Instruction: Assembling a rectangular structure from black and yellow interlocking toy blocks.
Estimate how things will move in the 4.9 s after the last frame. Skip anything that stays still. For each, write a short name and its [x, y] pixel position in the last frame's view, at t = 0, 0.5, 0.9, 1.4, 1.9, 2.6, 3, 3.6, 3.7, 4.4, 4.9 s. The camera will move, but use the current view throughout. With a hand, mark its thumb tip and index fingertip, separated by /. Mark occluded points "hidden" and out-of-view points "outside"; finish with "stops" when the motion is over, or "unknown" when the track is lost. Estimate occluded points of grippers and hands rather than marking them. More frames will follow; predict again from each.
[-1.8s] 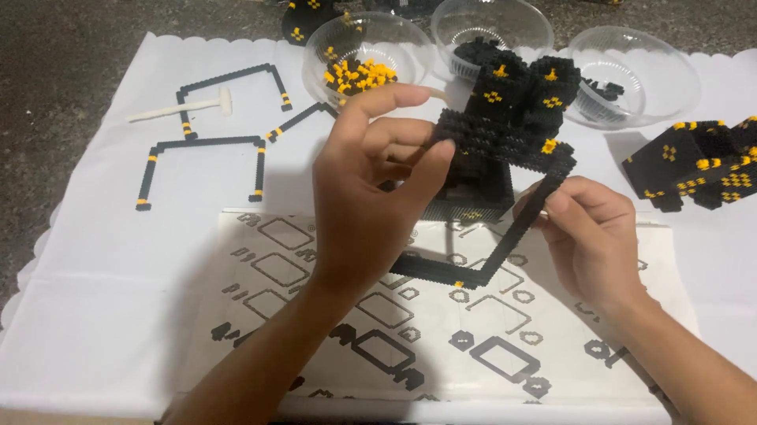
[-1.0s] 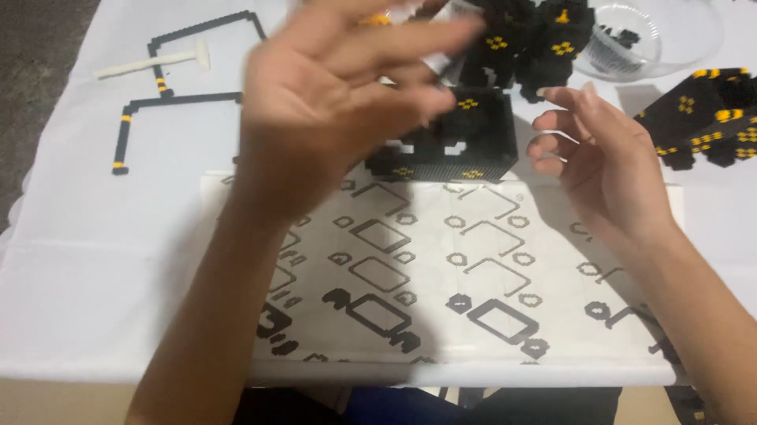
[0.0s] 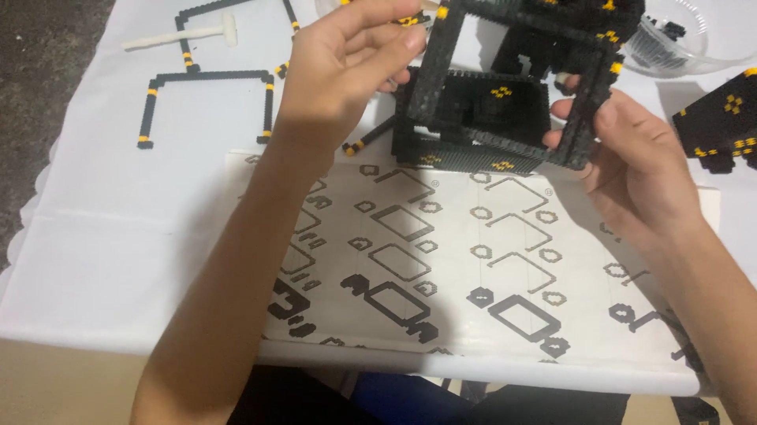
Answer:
black rectangular block frame with yellow accents: [511, 73] [516, 69] [474, 11] [483, 1] outside outside outside outside outside outside outside
left hand: [419, 40]/[419, 11] [439, 66]/outside [396, 22]/outside outside [518, 75]/outside [512, 94]/[495, 36] [514, 97]/[500, 33] [515, 97]/[502, 38] [515, 97]/[503, 40] [504, 94]/[505, 41] [501, 90]/[499, 44]
right hand: [598, 111]/[569, 87] [591, 125]/[567, 76] outside [560, 75]/[532, 15] [497, 110]/outside [539, 112]/[525, 48] [546, 111]/[537, 42] [551, 103]/[539, 28] [550, 104]/[540, 26] [541, 100]/[527, 33] [527, 102]/[522, 39]

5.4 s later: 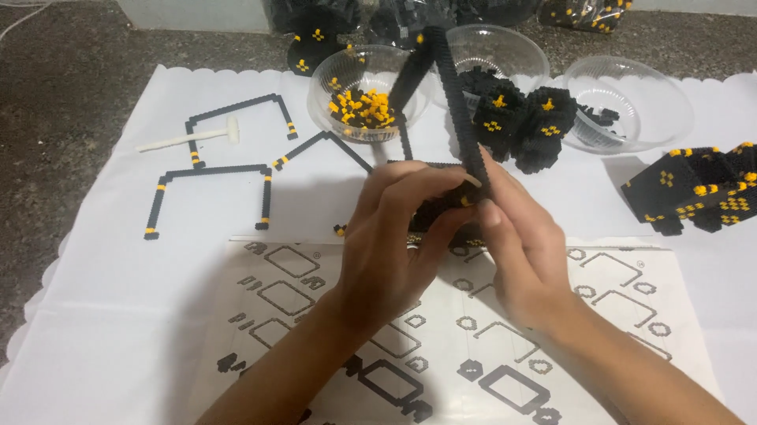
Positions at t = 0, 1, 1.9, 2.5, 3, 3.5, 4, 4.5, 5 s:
black rectangular block frame with yellow accents: [440, 132] [443, 140] [436, 146] [439, 151] [453, 153] [462, 142] [470, 144] [455, 152] [453, 145]
left hand: [460, 203]/[452, 180] [467, 210]/[455, 186] [470, 217]/[457, 198] [470, 217]/[467, 204] [442, 190]/[439, 165] [435, 185]/[438, 166] [428, 177]/[437, 167] [434, 185]/[444, 164] [439, 185]/[439, 152]
right hand: [494, 207]/[464, 146] [496, 210]/[475, 145] [502, 214]/[474, 148] [505, 210]/[488, 151] [458, 221]/[478, 131] [451, 219]/[482, 126] [449, 212]/[487, 128] [449, 215]/[474, 134] [451, 213]/[473, 131]

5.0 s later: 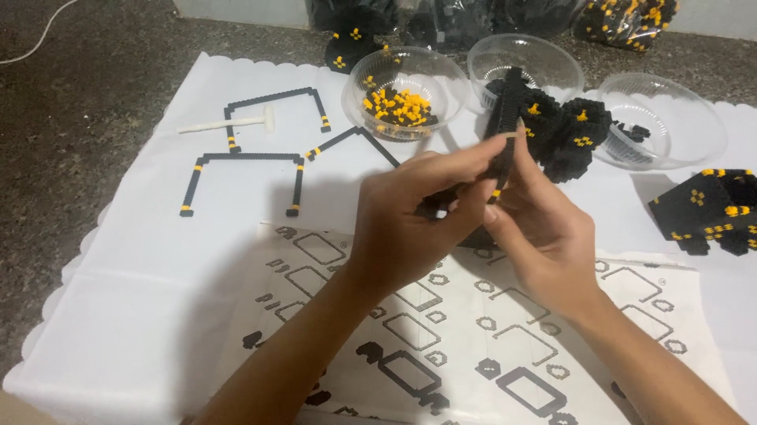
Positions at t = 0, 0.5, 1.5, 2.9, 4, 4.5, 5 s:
black rectangular block frame with yellow accents: [499, 144] [511, 117] [535, 113] [532, 111] [561, 108] [565, 107] [563, 118]
left hand: [484, 181]/[490, 148] [506, 208]/[504, 175] [530, 243]/[527, 221] [527, 240]/[546, 224] [535, 243]/[533, 230] [534, 243]/[534, 230] [548, 242]/[542, 228]
right hand: [488, 211]/[517, 133] [537, 201]/[558, 115] [563, 210]/[567, 132] [573, 212]/[577, 135] [574, 199]/[577, 140] [575, 193]/[570, 139] [582, 191]/[579, 139]

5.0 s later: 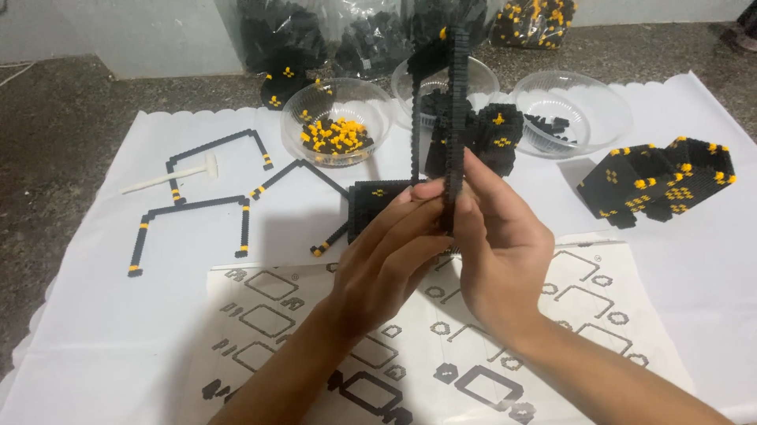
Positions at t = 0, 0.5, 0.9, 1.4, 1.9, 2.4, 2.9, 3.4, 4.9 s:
black rectangular block frame with yellow accents: [439, 136] [436, 136] [438, 135] [436, 136] [439, 131] [441, 134] [414, 140] [409, 150] [405, 152]
left hand: [453, 247]/[440, 236] [447, 247]/[439, 244] [444, 243]/[440, 242] [441, 243]/[441, 248] [426, 233]/[427, 230] [448, 236]/[447, 238] [406, 208]/[392, 194] [405, 206]/[381, 195] [399, 204]/[383, 192]
right hand: [466, 198]/[461, 151] [468, 195]/[457, 157] [469, 186]/[456, 157] [474, 184]/[457, 155] [457, 186]/[446, 150] [471, 192]/[460, 150] [431, 194]/[417, 160] [423, 201]/[414, 164] [426, 214]/[416, 176]

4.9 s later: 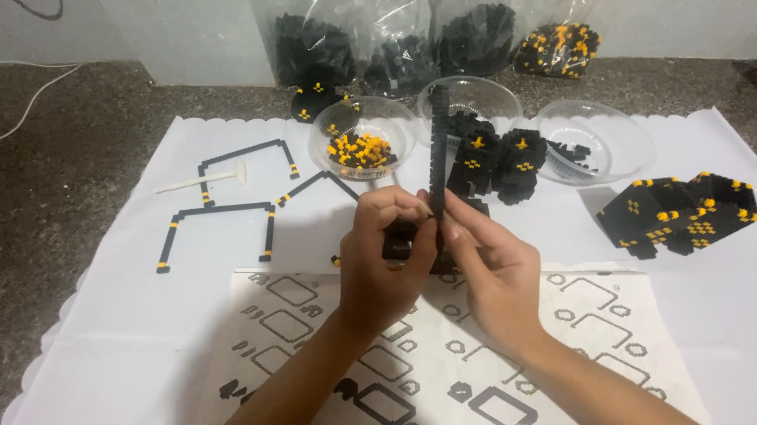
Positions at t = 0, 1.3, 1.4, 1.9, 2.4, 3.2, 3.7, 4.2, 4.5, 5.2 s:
black rectangular block frame with yellow accents: [436, 171] [435, 176] [432, 175] [439, 175] [431, 181] [426, 184] [439, 189] [432, 188] [445, 187] [457, 192]
left hand: [428, 221]/[415, 209] [444, 240]/[443, 235] [444, 241]/[439, 233] [440, 242]/[440, 230] [438, 233]/[429, 218] [432, 221]/[425, 211] [433, 229]/[431, 215] [437, 231]/[433, 215] [439, 233]/[438, 219] [445, 244]/[447, 232]
right hand: [453, 232]/[444, 194] [465, 231]/[461, 197] [466, 230]/[460, 196] [465, 225]/[455, 198] [457, 232]/[454, 195] [453, 224]/[451, 186] [458, 227]/[459, 184] [460, 228]/[461, 190] [461, 223]/[455, 187] [474, 220]/[466, 189]

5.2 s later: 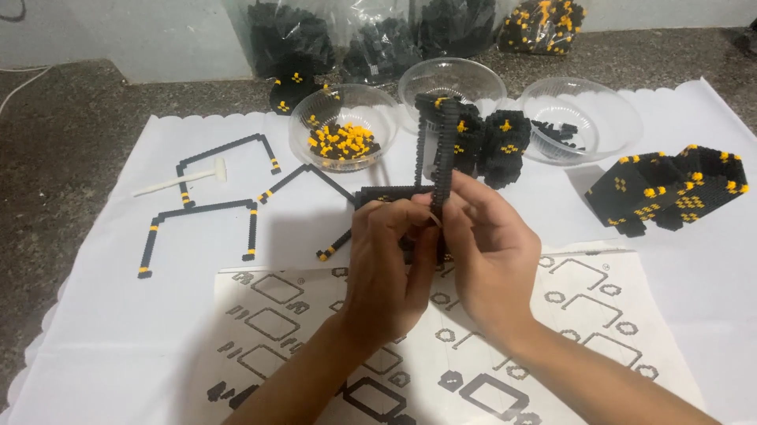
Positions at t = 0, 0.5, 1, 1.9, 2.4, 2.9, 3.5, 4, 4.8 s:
black rectangular block frame with yellow accents: [434, 179] [440, 178] [438, 181] [429, 181] [434, 185] [416, 179] [413, 178] [398, 180] [386, 185]
left hand: [424, 234]/[426, 221] [424, 233]/[427, 221] [427, 236]/[426, 225] [431, 237]/[432, 228] [417, 214]/[401, 187] [412, 208]/[398, 175] [406, 215]/[391, 181] [410, 206]/[387, 176] [410, 215]/[392, 176]
right hand: [452, 207]/[444, 175] [455, 200]/[449, 159] [456, 204]/[449, 162] [462, 193]/[456, 152] [441, 204]/[443, 166] [430, 210]/[427, 171] [428, 219]/[421, 178] [432, 220]/[424, 180] [434, 215]/[420, 185]

